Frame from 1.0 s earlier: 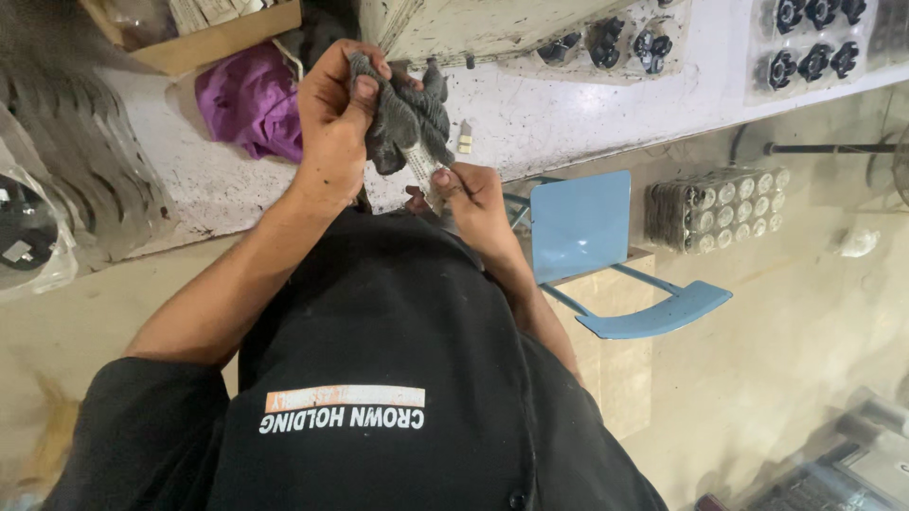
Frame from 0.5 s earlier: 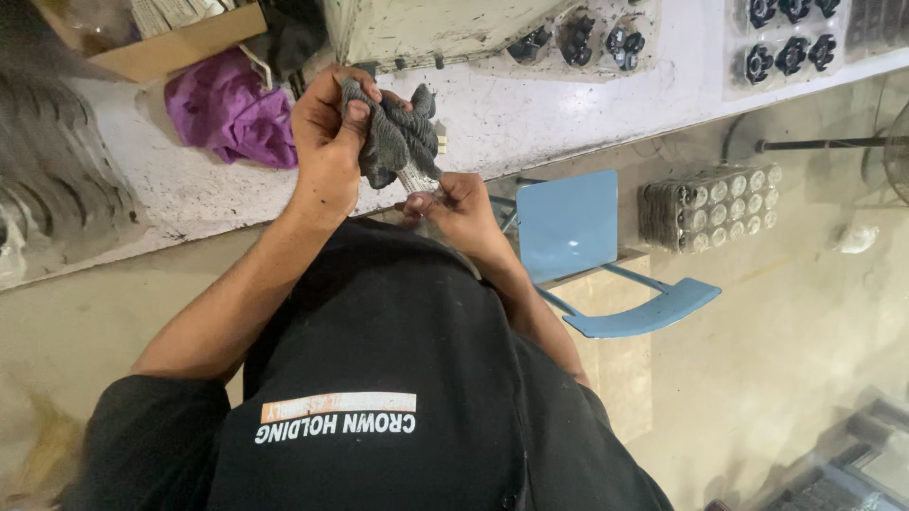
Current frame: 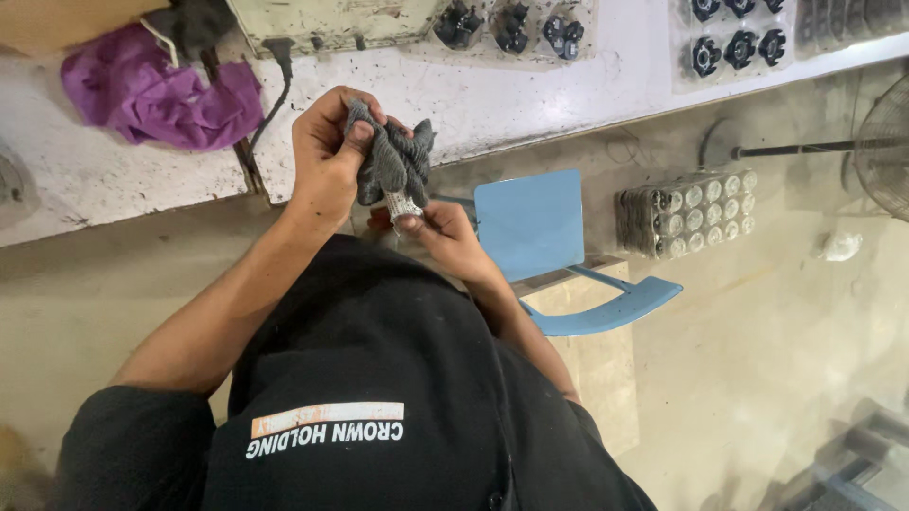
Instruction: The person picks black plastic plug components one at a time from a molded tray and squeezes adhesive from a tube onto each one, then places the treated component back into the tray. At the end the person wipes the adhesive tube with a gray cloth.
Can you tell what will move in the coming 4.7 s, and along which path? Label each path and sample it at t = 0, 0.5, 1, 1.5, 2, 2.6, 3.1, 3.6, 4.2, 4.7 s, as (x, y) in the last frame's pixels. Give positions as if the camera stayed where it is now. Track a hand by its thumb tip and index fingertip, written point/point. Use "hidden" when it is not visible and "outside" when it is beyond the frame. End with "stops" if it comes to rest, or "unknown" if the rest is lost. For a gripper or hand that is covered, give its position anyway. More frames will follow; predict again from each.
gray cloth: (392, 156) (383, 131) (366, 87) (363, 87) (354, 54) (385, 79) (373, 102) (398, 148) (402, 122) (406, 137)
white and blue adhesive tube: (401, 203) (398, 182) (389, 148) (384, 152) (382, 129) (398, 150) (395, 163) (411, 206) (421, 184) (451, 164)
left hand: (373, 116)/(377, 119) (359, 90)/(364, 92) (319, 35)/(334, 41) (296, 30)/(318, 39) outside/(315, 8) (360, 29)/(360, 34) (345, 32)/(360, 50) (380, 84)/(399, 102) (361, 72)/(372, 79) (394, 125)/(381, 117)
right hand: (402, 216)/(395, 224) (403, 198)/(387, 211) (407, 195)/(403, 163) (421, 230)/(418, 212) (404, 178)/(426, 166) (418, 174)/(437, 172) (425, 209)/(408, 192) (444, 230)/(415, 239) (431, 228)/(456, 159) (445, 181)/(478, 163)

